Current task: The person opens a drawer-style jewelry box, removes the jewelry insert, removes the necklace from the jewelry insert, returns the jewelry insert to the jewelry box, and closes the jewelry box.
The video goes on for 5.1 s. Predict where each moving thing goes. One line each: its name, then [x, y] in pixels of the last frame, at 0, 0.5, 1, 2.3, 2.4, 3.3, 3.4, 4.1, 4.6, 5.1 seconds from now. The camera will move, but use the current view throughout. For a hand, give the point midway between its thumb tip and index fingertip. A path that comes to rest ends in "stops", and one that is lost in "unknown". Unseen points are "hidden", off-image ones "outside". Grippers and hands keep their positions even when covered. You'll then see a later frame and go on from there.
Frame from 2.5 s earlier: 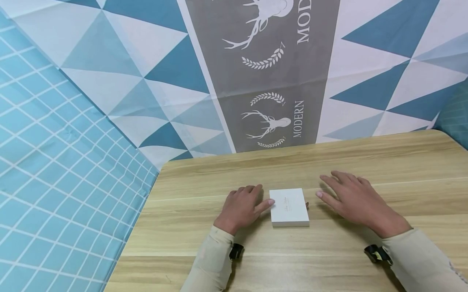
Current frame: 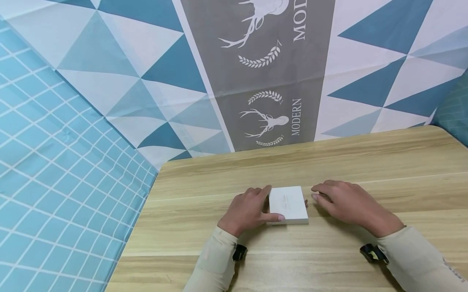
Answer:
right hand: [312, 195] [309, 198] [306, 201] [304, 203] [304, 203] [305, 206] stops

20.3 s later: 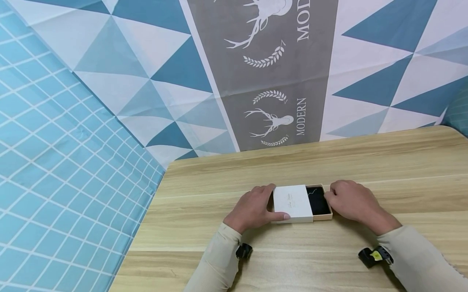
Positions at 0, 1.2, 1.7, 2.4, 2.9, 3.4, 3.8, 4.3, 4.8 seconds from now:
right hand: [332, 198] [334, 197] [335, 197] [335, 196] [337, 195] [340, 195] [340, 194] [340, 194] [343, 196]

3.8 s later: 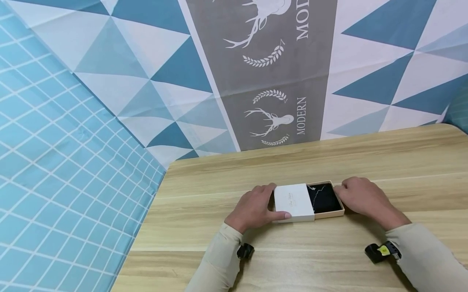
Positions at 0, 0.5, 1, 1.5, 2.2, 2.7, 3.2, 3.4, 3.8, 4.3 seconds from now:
right hand: [341, 193] [341, 193] [344, 195] [346, 194] [346, 195] [350, 193] [351, 192] [350, 191] [347, 192] [341, 194]

